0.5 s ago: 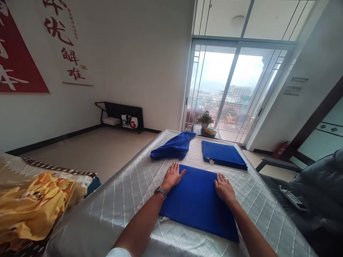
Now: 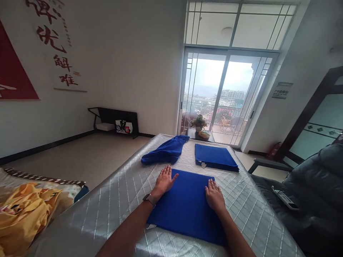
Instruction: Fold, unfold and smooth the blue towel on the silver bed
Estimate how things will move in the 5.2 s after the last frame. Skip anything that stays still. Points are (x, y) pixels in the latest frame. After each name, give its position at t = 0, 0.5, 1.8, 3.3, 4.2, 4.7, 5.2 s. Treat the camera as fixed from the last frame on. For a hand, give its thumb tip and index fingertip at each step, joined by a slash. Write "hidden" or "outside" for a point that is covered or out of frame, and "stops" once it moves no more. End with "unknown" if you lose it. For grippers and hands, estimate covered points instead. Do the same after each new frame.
left hand: (179, 175)/(172, 168) (211, 189)/(207, 181) (183, 185)/(177, 176) (204, 230)/(203, 205) (164, 226)/(164, 201) (160, 224)/(159, 226) (161, 226)/(160, 225)
right hand: (207, 188)/(209, 181) (208, 190)/(209, 181) (208, 202)/(211, 191) (211, 228)/(212, 212) (211, 227)/(212, 212) (218, 242)/(215, 240) (218, 242)/(216, 240)

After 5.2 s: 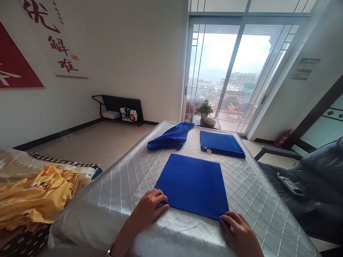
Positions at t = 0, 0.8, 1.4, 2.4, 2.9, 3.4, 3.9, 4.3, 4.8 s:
folded blue towel: (193, 184) (193, 184) (193, 184) (196, 185) (219, 204) (233, 211) (233, 113) (221, 140) (221, 142)
left hand: (168, 204)/(167, 203) (168, 201)/(167, 203) (162, 203)/(166, 202) (158, 201)/(164, 194) (157, 186)/(163, 177) (184, 159)/(186, 156) (206, 104)/(205, 104) (205, 146)/(205, 147) (205, 148)/(205, 148)
right hand: (222, 220)/(220, 218) (226, 221)/(221, 216) (229, 223)/(224, 214) (239, 228)/(229, 214) (302, 241)/(287, 214) (293, 184)/(279, 174) (266, 103)/(265, 104) (240, 151)/(238, 150) (241, 153)/(240, 153)

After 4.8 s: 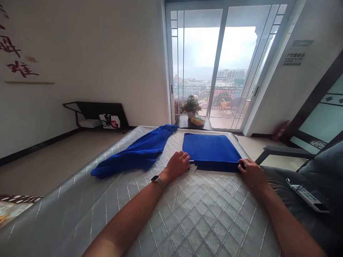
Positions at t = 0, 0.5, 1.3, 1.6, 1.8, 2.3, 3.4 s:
long blue towel: (139, 153) (139, 153) (139, 153) (135, 150) (134, 150) (134, 150) (91, 132)
left hand: (188, 162)/(188, 162) (189, 163)/(193, 158) (167, 159)/(166, 154) (151, 155)/(150, 153) (150, 154)/(150, 153) (151, 157)/(150, 154) (40, 94)/(50, 96)
right hand: (240, 164)/(238, 162) (238, 163)/(237, 160) (229, 168)/(226, 159) (230, 167)/(227, 158) stops

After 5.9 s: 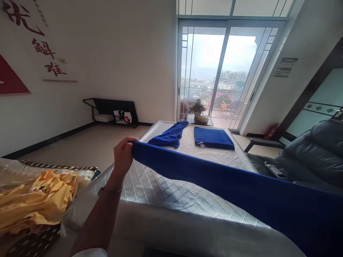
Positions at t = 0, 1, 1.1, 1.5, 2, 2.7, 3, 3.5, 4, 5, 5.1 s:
long blue towel: (225, 184) (196, 185) (196, 184) (194, 179) stops
left hand: (132, 143)/(139, 142) (150, 150)/(151, 152) (151, 149)/(152, 150) (151, 147)/(152, 146) (164, 143)/(163, 140) (161, 151)/(160, 147) (160, 152)/(158, 148) (192, 159)/(192, 154) (161, 153)/(158, 148) (157, 152)/(154, 147) (157, 152)/(154, 147)

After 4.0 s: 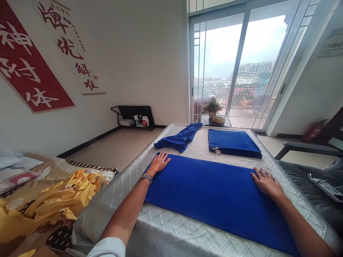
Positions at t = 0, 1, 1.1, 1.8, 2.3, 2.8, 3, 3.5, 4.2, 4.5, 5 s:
left hand: (170, 159)/(169, 154) (167, 158)/(164, 153) (167, 158)/(164, 153) (166, 158)/(163, 153) (167, 158)/(164, 153) (166, 158)/(164, 153) (166, 158)/(164, 153) (165, 158)/(163, 152) (210, 168)/(206, 160) (180, 159)/(176, 154) (169, 158)/(166, 152)

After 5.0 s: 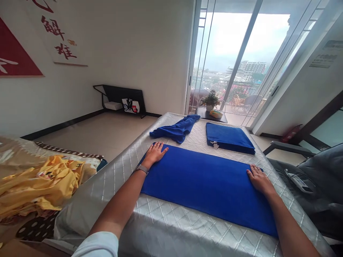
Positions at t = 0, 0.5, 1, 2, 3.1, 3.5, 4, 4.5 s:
left hand: (167, 149)/(163, 143) (167, 149)/(163, 143) (167, 149)/(163, 143) (182, 155)/(179, 147) (157, 161)/(151, 153) (156, 161)/(151, 153) (161, 162)/(156, 152) (202, 195)/(200, 177)
right hand: (249, 171)/(250, 165) (204, 161)/(207, 155) (243, 170)/(246, 165) (205, 167)/(207, 159) (205, 168)/(207, 160) (228, 182)/(231, 172) (251, 188)/(254, 178) (204, 192)/(206, 178)

